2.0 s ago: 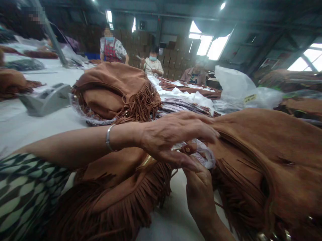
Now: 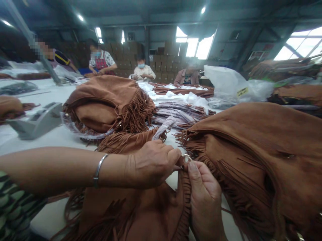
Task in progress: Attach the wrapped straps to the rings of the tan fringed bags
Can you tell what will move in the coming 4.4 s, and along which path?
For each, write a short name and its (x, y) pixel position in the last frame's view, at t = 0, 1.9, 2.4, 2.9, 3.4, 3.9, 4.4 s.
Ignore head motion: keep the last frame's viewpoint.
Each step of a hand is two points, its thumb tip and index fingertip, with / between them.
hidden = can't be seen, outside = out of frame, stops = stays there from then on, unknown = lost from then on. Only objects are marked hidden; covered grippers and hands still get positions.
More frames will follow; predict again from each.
tan fringed bag: (133, 204) (121, 172) (97, 121) (73, 66) stops
tan fringed bag: (264, 154) (264, 154) (264, 154) (286, 144) (297, 152) hidden hidden
left hand: (180, 166)/(175, 161) (182, 221)/(172, 196) unknown

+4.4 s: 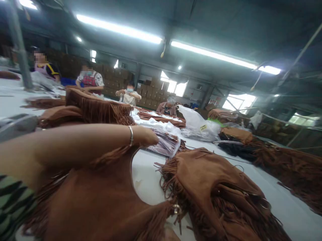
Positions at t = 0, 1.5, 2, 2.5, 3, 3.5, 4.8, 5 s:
tan fringed bag: (101, 201) (89, 189) (89, 189) (89, 189) (89, 189) (102, 191) (115, 196) (113, 190)
plastic-wrapped strap: hidden (159, 170) (173, 199) (167, 196) (164, 196) (141, 174) (166, 195) (163, 194)
left hand: (149, 145)/(150, 146) (160, 150)/(162, 152) (177, 181)/(186, 187) unknown

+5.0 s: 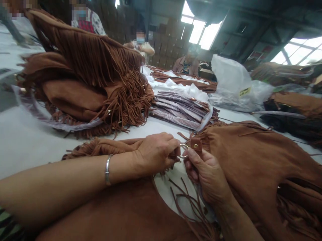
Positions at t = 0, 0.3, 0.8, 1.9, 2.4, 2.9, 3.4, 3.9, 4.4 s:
tan fringed bag: (116, 211) (116, 216) (111, 230) (117, 224) (117, 239) (111, 221) (110, 235) (124, 205) (121, 218)
plastic-wrapped strap: (204, 201) (204, 203) (200, 208) (207, 209) (221, 209) (200, 175) (206, 181) (205, 175) (227, 208)
left hand: (177, 157)/(175, 153) (182, 163)/(179, 149) (174, 165)/(179, 157) (179, 162)/(178, 152) (184, 172)/(189, 154) (184, 157)/(189, 142) (183, 166)/(194, 148) (184, 158)/(192, 144) (187, 171)/(182, 157)
right hand: (188, 148)/(186, 155) (187, 149)/(187, 157) (185, 152)/(185, 162) (187, 150)/(188, 160) (207, 145)/(192, 158) (187, 152)/(186, 155) (191, 155)/(194, 164) (190, 153)/(189, 155) (192, 162)/(194, 167)

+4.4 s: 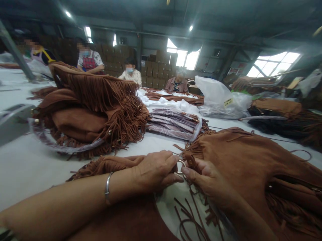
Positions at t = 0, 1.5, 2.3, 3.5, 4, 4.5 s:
tan fringed bag: (123, 214) outside outside (130, 212) (138, 202) (146, 191)
plastic-wrapped strap: (214, 204) (214, 214) (205, 214) (218, 214) hidden hidden
left hand: (181, 178)/(176, 166) (176, 194)/(170, 181) (176, 193)/(168, 182) (176, 190)/(173, 185) unknown
right hand: (182, 167)/(185, 173) (179, 168)/(180, 172) (179, 167)/(178, 170) (183, 171)/(177, 175) unknown

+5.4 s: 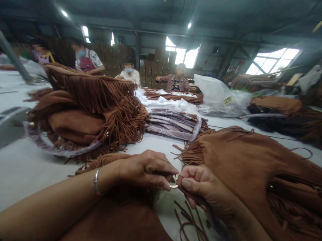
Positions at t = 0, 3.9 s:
tan fringed bag: (121, 214) outside
left hand: (166, 191)/(181, 175) (224, 201)/(226, 173)
right hand: (180, 179)/(183, 187) (191, 157)/(177, 159)

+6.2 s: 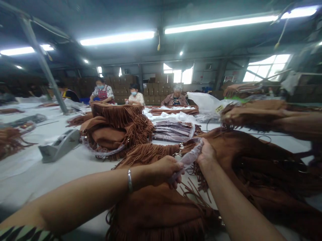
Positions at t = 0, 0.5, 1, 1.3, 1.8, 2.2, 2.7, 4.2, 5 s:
tan fringed bag: (156, 201) (156, 201) (156, 201) (156, 201) (149, 193) (153, 189) (151, 173) (144, 182) (144, 182)
plastic-wrapped strap: (190, 157) (185, 152) (190, 150) (193, 152) (209, 154) (208, 153) (183, 143) (177, 148) (177, 149)
left hand: (186, 164)/(184, 173) (184, 155)/(181, 160) (190, 163)/(185, 162) (196, 162)/(194, 164) (228, 235)/(220, 222) (205, 176)/(201, 174) (181, 151)/(179, 152) (179, 164)/(181, 158) (175, 152)/(186, 164)
right hand: (194, 133)/(191, 132) (194, 133)/(194, 134) (170, 178)/(167, 181) (177, 180)/(178, 176) (219, 154)/(218, 163) (212, 146)/(217, 159) (184, 149)/(184, 150) (179, 153)/(180, 156) (182, 155)/(184, 156)

